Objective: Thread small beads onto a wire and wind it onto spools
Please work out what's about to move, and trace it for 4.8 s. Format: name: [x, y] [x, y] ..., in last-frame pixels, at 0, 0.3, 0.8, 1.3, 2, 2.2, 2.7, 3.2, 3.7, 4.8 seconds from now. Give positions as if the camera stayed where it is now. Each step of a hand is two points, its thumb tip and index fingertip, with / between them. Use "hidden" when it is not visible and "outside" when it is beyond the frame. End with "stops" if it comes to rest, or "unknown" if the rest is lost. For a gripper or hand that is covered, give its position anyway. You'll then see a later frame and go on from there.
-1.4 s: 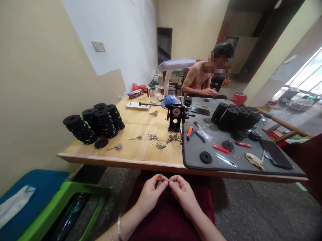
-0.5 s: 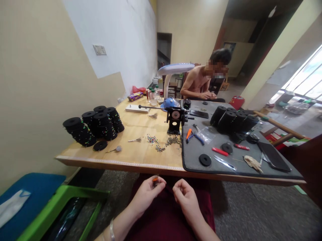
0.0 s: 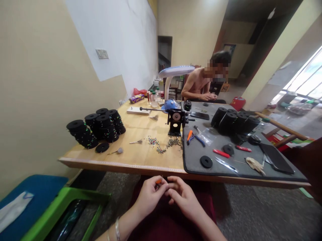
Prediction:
wire bundle with orange beads: [159, 181] [158, 179] [150, 163] [144, 151] stops
white-handled wire bundle with dark beads: [137, 142] [137, 142] [137, 142] [140, 136] [170, 194] [169, 196] [169, 193] [169, 193] [172, 194] [167, 195]
left hand: [168, 184]/[166, 189] [165, 181]/[165, 186] [148, 149]/[146, 146] [139, 138]/[141, 138] [172, 189]/[167, 191] [173, 190]/[168, 192] [172, 191]/[168, 192] [172, 191]/[169, 193] [173, 191]/[170, 188] [171, 187]/[167, 190]
right hand: [168, 190]/[167, 182] [164, 186]/[169, 190] [173, 181]/[173, 187] [173, 183]/[175, 190] [172, 185]/[175, 191] [170, 186]/[173, 192] [170, 188]/[171, 193] [171, 188]/[170, 193] [171, 186]/[174, 192] [168, 192]/[171, 200]

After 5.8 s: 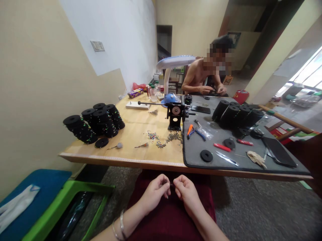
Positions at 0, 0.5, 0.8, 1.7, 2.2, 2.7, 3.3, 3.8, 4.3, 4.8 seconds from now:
white-handled wire bundle with dark beads: [167, 188] [165, 184] [163, 185] [159, 190] [157, 180] [146, 160] [136, 141] [140, 139] stops
left hand: [172, 183]/[169, 186] [170, 187]/[169, 188] [171, 184]/[170, 187] [171, 181]/[170, 184] [168, 178]/[166, 184] [152, 156]/[152, 160] [154, 144]/[156, 144] [158, 143]/[158, 146] [165, 165]/[163, 164] [169, 180]/[165, 177]
right hand: [174, 178]/[176, 184] [172, 179]/[176, 186] [171, 181]/[173, 187] [172, 183]/[175, 189] [175, 176]/[173, 170] [171, 178]/[176, 184] [178, 175]/[179, 181] [179, 176]/[179, 182] [175, 181]/[174, 184] [168, 183]/[172, 189]

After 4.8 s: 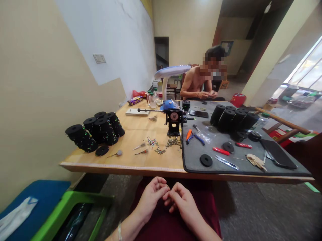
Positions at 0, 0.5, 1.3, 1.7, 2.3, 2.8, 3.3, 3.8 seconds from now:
left hand: [169, 187]/[165, 184] [168, 187]/[165, 184] [167, 189]/[167, 185] [166, 192]/[169, 182] [169, 188]/[167, 193] [161, 180]/[157, 184] [153, 176]/[148, 181] [164, 177]/[162, 186]
right hand: [168, 190]/[173, 196] [167, 190]/[171, 197] [168, 188]/[170, 195] [168, 189]/[171, 196] [170, 194]/[168, 197] [184, 187]/[179, 189] [204, 183]/[201, 182] [212, 181]/[208, 175]

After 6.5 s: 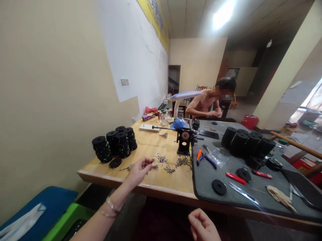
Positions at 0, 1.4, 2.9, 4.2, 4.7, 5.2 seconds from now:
white-handled wire bundle with dark beads: [150, 161] [177, 224] [176, 217] stops
left hand: [153, 166]/[152, 166] [182, 217]/[179, 223] [179, 211]/[176, 215] [181, 217]/[180, 224] stops
right hand: [189, 212]/[192, 221] [181, 210]/[181, 218] [180, 213]/[183, 224] [180, 210]/[181, 218] [185, 206]/[185, 215] [184, 209]/[185, 218]

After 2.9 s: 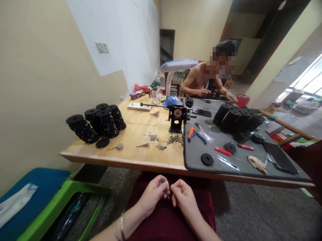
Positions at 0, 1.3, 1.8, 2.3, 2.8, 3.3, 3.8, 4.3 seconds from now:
white-handled wire bundle with dark beads: [166, 187] [167, 186] [166, 188] [165, 187] [160, 181] [157, 195] [159, 181] [153, 172]
left hand: [170, 182]/[167, 185] [172, 186]/[170, 191] [173, 189]/[171, 192] [173, 188]/[172, 191] [167, 179]/[167, 181] [170, 186]/[171, 185] [169, 178]/[168, 183] [157, 170]/[158, 170]
right hand: [170, 183]/[173, 191] [171, 181]/[172, 186] [176, 177]/[175, 184] [174, 180]/[175, 187] [171, 190]/[174, 194] [175, 183]/[177, 190] [172, 186]/[171, 186] [166, 183]/[170, 189]

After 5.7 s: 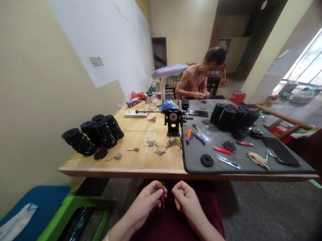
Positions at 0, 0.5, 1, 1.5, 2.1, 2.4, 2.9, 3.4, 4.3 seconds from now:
left hand: [166, 190]/[165, 189] [171, 195]/[169, 195] [172, 195]/[170, 195] [170, 191]/[167, 194] [169, 190]/[167, 193] [168, 192]/[167, 197] [170, 193]/[169, 198] [169, 192]/[170, 195] [170, 190]/[170, 194]
right hand: [172, 186]/[175, 193] [171, 188]/[173, 195] [169, 189]/[173, 195] [170, 192]/[173, 199] [168, 194]/[172, 200] [169, 190]/[172, 197] [173, 186]/[177, 194] [169, 192]/[172, 197] [171, 193]/[175, 199]

